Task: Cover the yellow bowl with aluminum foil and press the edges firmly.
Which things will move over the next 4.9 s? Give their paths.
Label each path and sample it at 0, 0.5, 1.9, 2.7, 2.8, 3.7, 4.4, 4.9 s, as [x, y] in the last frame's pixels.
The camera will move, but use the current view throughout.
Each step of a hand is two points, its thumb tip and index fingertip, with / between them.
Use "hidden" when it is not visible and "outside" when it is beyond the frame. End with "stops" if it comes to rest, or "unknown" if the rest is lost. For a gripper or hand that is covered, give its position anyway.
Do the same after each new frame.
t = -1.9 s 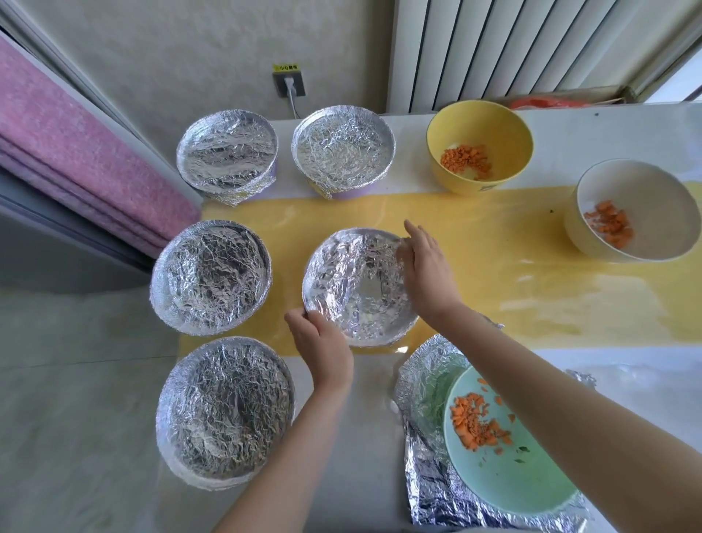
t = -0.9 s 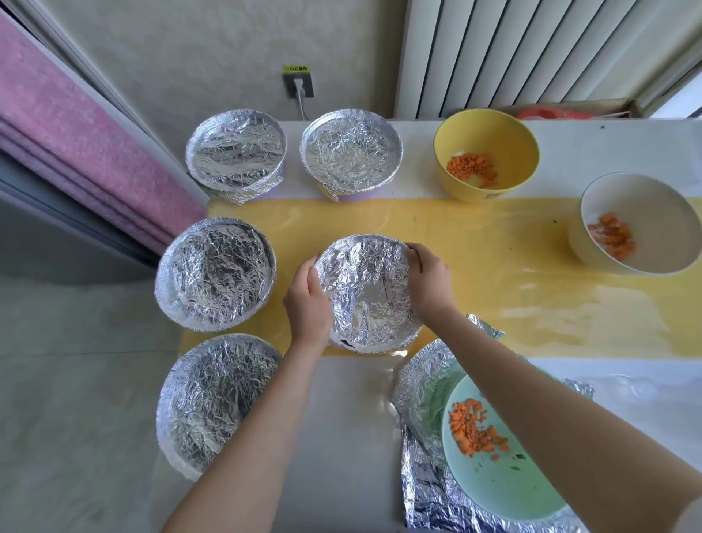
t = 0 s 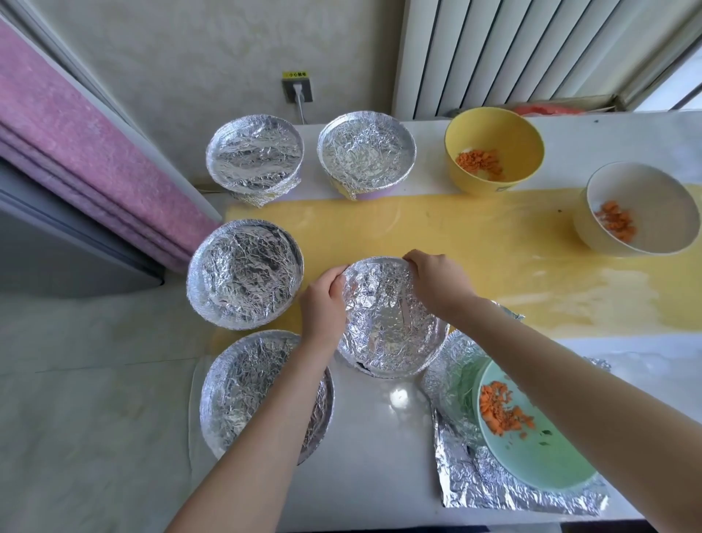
foil-covered bowl: [391, 318] [393, 319] [403, 331] [408, 339] [407, 341] [407, 353] stops
left hand: [338, 275]/[345, 263] [340, 275]/[345, 270] [358, 281]/[355, 262] [355, 295]/[362, 279] [350, 300]/[357, 281] [359, 299]/[362, 286] [356, 300]/[362, 292] [354, 306]/[362, 294]
right hand: [414, 259]/[405, 258] [392, 257]/[383, 258] [388, 267]/[376, 265] [383, 273]/[373, 270] [388, 273]/[379, 270] [385, 283]/[373, 273] [391, 286]/[367, 281] [389, 286]/[377, 280]

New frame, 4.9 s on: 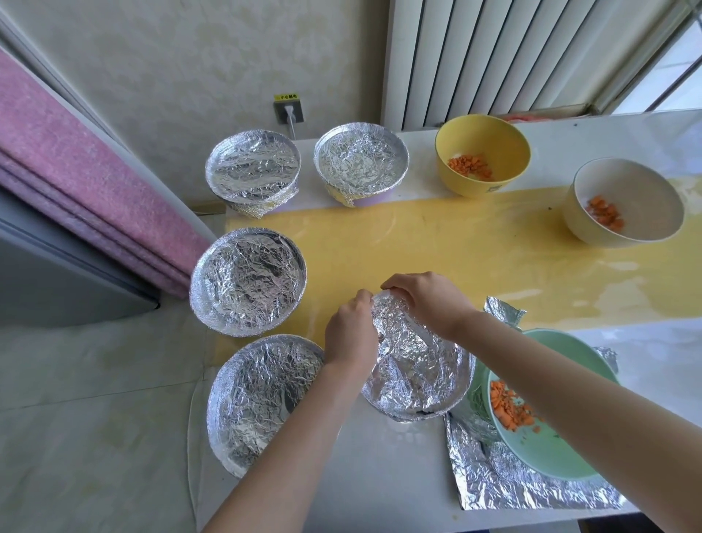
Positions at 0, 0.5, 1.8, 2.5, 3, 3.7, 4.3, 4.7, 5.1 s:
left hand: [359, 307]/[365, 295] [372, 292]/[372, 293] [366, 295]/[366, 294] [365, 296]/[365, 291] [374, 295]/[374, 290] [372, 291]/[373, 294] [374, 298]/[378, 298] stops
right hand: [392, 285]/[380, 281] [407, 287]/[390, 286] [395, 288]/[385, 288] [399, 288]/[385, 289] [412, 291]/[396, 291] [397, 290]/[384, 291] [403, 292]/[390, 291] [398, 297]/[390, 301] [412, 301]/[393, 299]

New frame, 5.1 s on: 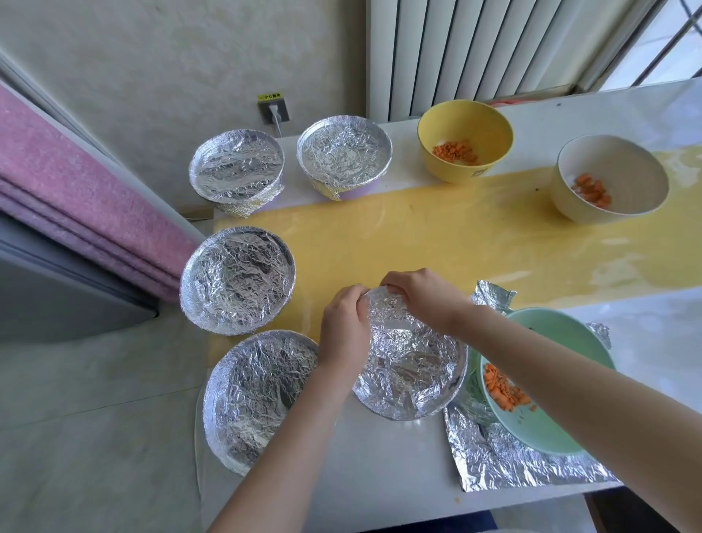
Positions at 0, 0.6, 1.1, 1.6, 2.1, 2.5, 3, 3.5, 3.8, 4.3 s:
left hand: [361, 293]/[368, 287] [362, 297]/[362, 297] [354, 299]/[355, 284] [358, 297]/[361, 292] [362, 298]/[364, 295] [351, 308]/[351, 280] [361, 299]/[364, 292] [369, 299]/[369, 278] [371, 299]/[364, 276] [363, 303]/[368, 290]
right hand: [403, 289]/[383, 288] [391, 286]/[378, 293] [381, 281]/[374, 284] [388, 284]/[385, 293] [402, 290]/[377, 290] [388, 278]/[379, 280] [408, 283]/[394, 284] [408, 290]/[386, 287] [403, 288]/[383, 285] [395, 289]/[379, 287]

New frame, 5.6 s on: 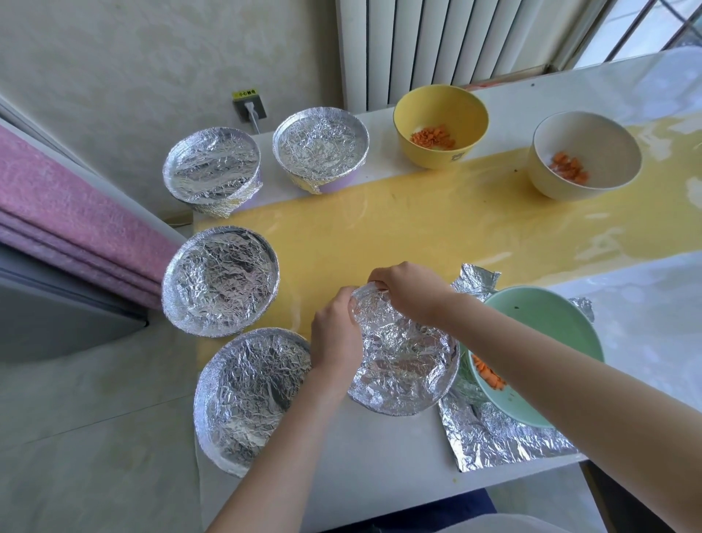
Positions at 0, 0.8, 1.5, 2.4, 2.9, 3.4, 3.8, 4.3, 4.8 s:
foil-covered bowl: [400, 348] [400, 332] [402, 343] [400, 350] [404, 348] [403, 344] [401, 349] [398, 339] [392, 330]
left hand: [345, 301]/[355, 285] [340, 295]/[349, 276] [349, 296]/[360, 273] [351, 300]/[359, 283] [344, 307]/[353, 282] [346, 314]/[336, 274] [349, 293]/[355, 288] [351, 286]/[353, 272] [334, 287]/[334, 264]
right hand: [398, 281]/[374, 281] [390, 265]/[382, 266] [405, 278]/[381, 275] [393, 281]/[377, 283] [396, 279]/[385, 280] [395, 274]/[387, 275] [380, 276]/[369, 278] [383, 274]/[359, 264] [374, 264]/[369, 264]

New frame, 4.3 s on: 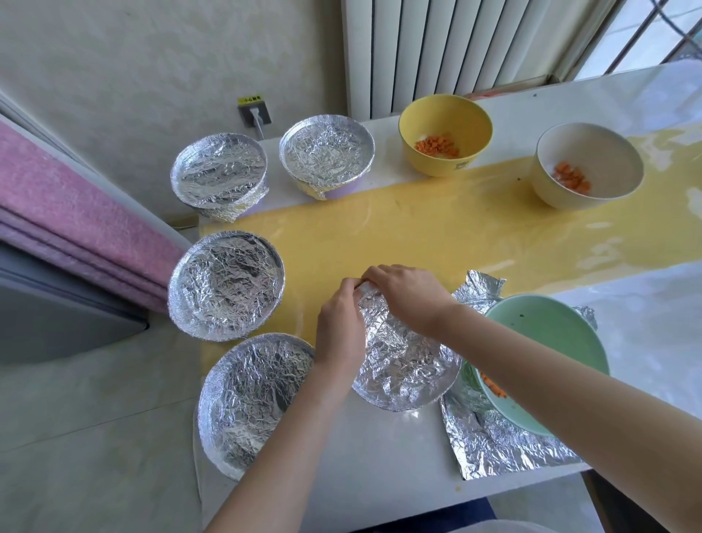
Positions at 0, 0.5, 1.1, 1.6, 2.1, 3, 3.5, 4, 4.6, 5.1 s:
left hand: [356, 292]/[359, 278] [340, 293]/[339, 270] [342, 300]/[348, 276] [342, 291]/[346, 285] [342, 293]/[347, 285] [347, 290]/[353, 279] [340, 293]/[345, 280] [344, 302]/[353, 281] [343, 305]/[348, 284] [354, 294]/[356, 278]
right hand: [388, 280]/[364, 270] [379, 270]/[374, 270] [391, 276]/[372, 275] [386, 279]/[357, 272] [382, 274]/[361, 273] [387, 271]/[375, 268] [381, 272]/[367, 270] [381, 278]/[364, 277] [368, 277]/[360, 276] [384, 270]/[376, 273]

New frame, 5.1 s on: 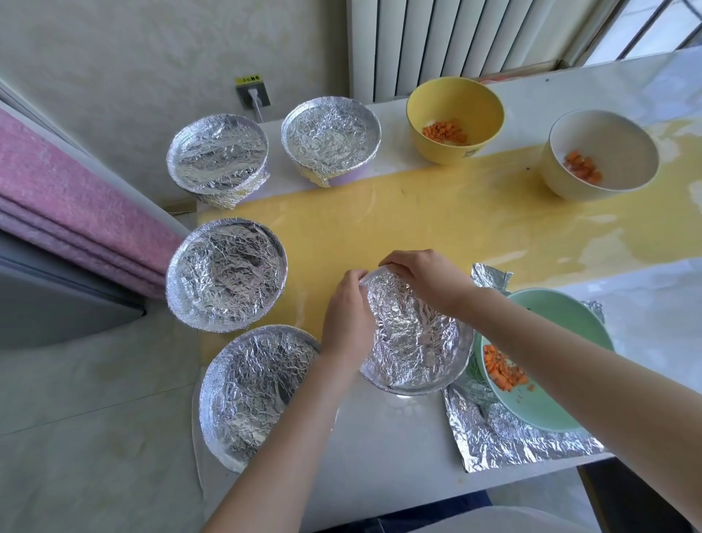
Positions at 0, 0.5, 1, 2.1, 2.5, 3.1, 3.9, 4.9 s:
foil-covered bowl: [414, 330] [412, 334] [410, 336] [405, 322] [406, 326] [386, 316] [385, 315] [401, 329]
right hand: [389, 262]/[381, 264] [383, 266]/[372, 265] [377, 268]/[368, 273] [399, 254]/[392, 251] [392, 264]/[372, 262] [367, 274]/[361, 252] [379, 265]/[364, 252] [401, 269]/[358, 263]

